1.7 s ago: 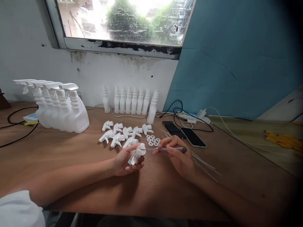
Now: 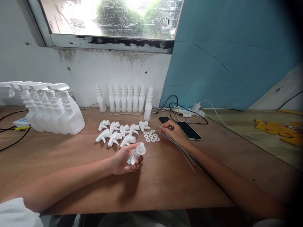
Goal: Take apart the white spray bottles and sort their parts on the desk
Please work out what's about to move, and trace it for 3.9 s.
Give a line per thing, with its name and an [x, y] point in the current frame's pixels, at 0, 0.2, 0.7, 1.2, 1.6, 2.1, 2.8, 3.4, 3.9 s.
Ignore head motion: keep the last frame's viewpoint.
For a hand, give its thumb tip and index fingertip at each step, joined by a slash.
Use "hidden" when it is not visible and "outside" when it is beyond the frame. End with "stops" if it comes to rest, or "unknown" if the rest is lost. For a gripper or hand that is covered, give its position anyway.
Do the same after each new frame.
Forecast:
clear-handled screwdriver: [164, 129] [164, 129] [166, 129] [170, 131] [169, 132] [167, 137] [159, 158] [163, 160] [163, 160]
white trigger spray head: [136, 154] [138, 154] [145, 152] [142, 156] [141, 157] stops
white trigger spray head: [61, 88] [61, 88] [61, 88] [61, 88] [61, 88] [61, 88] [61, 87] [128, 78] [181, 58]
white plastic bottle: [73, 117] [73, 117] [73, 117] [73, 117] [73, 117] [73, 117] [73, 116] [130, 137] [158, 124]
left hand: [140, 144]/[144, 154] [139, 144]/[142, 156] [146, 156]/[146, 148] [144, 156]/[146, 144] [141, 154]/[143, 148] [74, 85]/[65, 74] [63, 89]/[58, 82] [124, 76]/[118, 70] [164, 127]/[162, 119]
right hand: [161, 128]/[165, 129] [161, 129]/[165, 130] [163, 128]/[167, 129] [168, 131]/[171, 133] [166, 131]/[169, 133] [163, 137]/[160, 136] [153, 159]/[156, 155] [135, 107]/[134, 96] [177, 70]/[163, 80]

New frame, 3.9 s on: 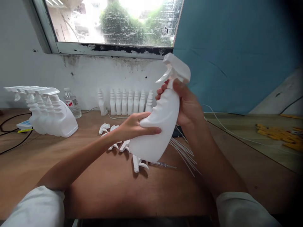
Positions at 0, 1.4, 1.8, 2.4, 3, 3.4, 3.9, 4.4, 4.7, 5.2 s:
clear-handled screwdriver: [162, 165] [162, 165] [162, 165] [162, 165] [162, 165] [162, 165] [158, 148] [154, 158] [149, 174] [151, 176]
white trigger spray head: [176, 68] hidden hidden [137, 130] [128, 166] [125, 161] [126, 162] [130, 164] [131, 165] [132, 166]
white plastic bottle: [156, 128] [139, 110] stops
thin white dip tube: hidden hidden hidden [178, 136] [180, 145] hidden hidden hidden hidden hidden
left hand: [162, 132]/[160, 123] [144, 114]/[138, 106] [146, 113]/[138, 107] [146, 136]/[143, 128] [131, 151]/[133, 158] [131, 146]/[129, 157] [134, 147]/[131, 156] [135, 147]/[134, 158] [135, 148]/[134, 159] [136, 149]/[135, 160]

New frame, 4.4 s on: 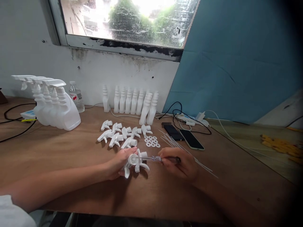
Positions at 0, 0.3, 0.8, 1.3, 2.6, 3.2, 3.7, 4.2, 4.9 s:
clear-handled screwdriver: [159, 159] [152, 175] [155, 177] [156, 160] [151, 151] [170, 135] [166, 145] [166, 144] [151, 158]
white trigger spray head: [131, 163] [133, 164] [134, 166] [131, 161] [130, 165] [113, 149] [92, 146] [91, 146] [89, 147]
white ring washer: hidden hidden hidden hidden [132, 159] [157, 138] [150, 149] stops
left hand: [138, 147]/[136, 158] [138, 147]/[136, 159] [139, 149]/[136, 159] [136, 146]/[135, 156] [139, 148]/[138, 158] [119, 134]/[114, 143] [101, 136]/[94, 139] unknown
right hand: [163, 159]/[162, 158] [155, 184]/[154, 186] [154, 180]/[154, 182] [161, 162]/[159, 161] [158, 141]/[157, 146] [176, 131]/[177, 134] [168, 139]/[168, 141] [168, 141]/[167, 142] [158, 158]/[152, 158]

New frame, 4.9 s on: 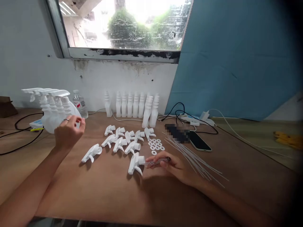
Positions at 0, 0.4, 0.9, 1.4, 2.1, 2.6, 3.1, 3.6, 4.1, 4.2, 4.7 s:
clear-handled screwdriver: [155, 162] [170, 173] [168, 174] [172, 176] stops
white trigger spray head: [62, 93] [62, 93] [62, 94] [97, 82] [208, 74] [214, 67] [260, 52] outside [186, 96] [162, 123] [143, 144]
white plastic bottle: [72, 115] [72, 115] [74, 121] [92, 115] [160, 125] [138, 138] [133, 106] [137, 111] stops
thin white dip tube: hidden hidden hidden hidden hidden [187, 105] [212, 107] [233, 108] hidden hidden hidden
left hand: [82, 121]/[79, 122] [75, 122]/[61, 116] [75, 123]/[65, 120] [92, 122]/[85, 113] [150, 129]/[147, 119] [135, 126]/[140, 130] [131, 108]/[128, 103] [141, 117]/[134, 110] [140, 107]/[139, 110] [146, 111]/[154, 117] [144, 139]/[148, 142]
right hand: [162, 162]/[156, 163] [169, 175]/[163, 172] [159, 176]/[154, 167] [167, 146]/[163, 145] [203, 94]/[183, 90] [209, 91]/[202, 84] unknown

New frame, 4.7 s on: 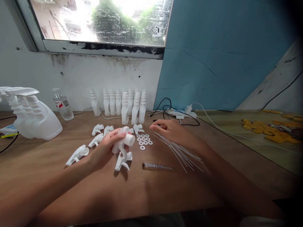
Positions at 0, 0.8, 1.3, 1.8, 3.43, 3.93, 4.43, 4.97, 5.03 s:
clear-handled screwdriver: [157, 166] [152, 166] [155, 147] [154, 182] hidden [150, 193] [148, 189] stops
white trigger spray head: [123, 140] [134, 176] [132, 174] [130, 167] [127, 169] [127, 169] [125, 170] [128, 168] [128, 169]
left hand: [128, 136]/[133, 138] [136, 167]/[143, 167] [134, 160]/[139, 167] [132, 155]/[136, 165] [130, 155]/[135, 162] [130, 155]/[135, 163] [130, 157]/[134, 165] [132, 155]/[135, 162] [132, 155]/[135, 162]
right hand: [150, 129]/[153, 132] [156, 174]/[158, 167] [161, 143]/[159, 142] [149, 181]/[159, 184] unknown

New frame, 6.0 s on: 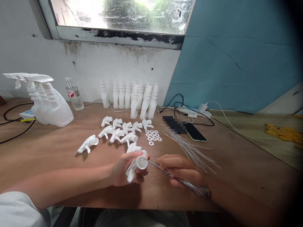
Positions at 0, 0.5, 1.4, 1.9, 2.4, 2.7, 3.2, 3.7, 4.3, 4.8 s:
clear-handled screwdriver: [174, 177] [170, 154] [160, 146] [159, 145] [169, 134] [166, 135] [166, 135] [167, 136] [168, 135] [169, 134]
white trigger spray head: [137, 166] [137, 166] [138, 165] [138, 164] [110, 147] [111, 154] [110, 151] [111, 153] [109, 153] [109, 153]
white ring washer: hidden hidden [142, 161] [156, 155] [158, 145] stops
left hand: [143, 153]/[146, 160] [143, 152]/[147, 162] [143, 152]/[146, 161] [143, 150]/[144, 161] [117, 151]/[116, 146] [118, 158]/[116, 155] [117, 151]/[116, 149] [118, 148]/[118, 145] [111, 133]/[109, 134] unknown
right hand: [172, 181]/[166, 175] [172, 155]/[169, 156] [165, 137]/[164, 143] [157, 137]/[158, 140] [170, 128]/[171, 131] [168, 131]/[167, 134] [166, 132]/[166, 133] stops

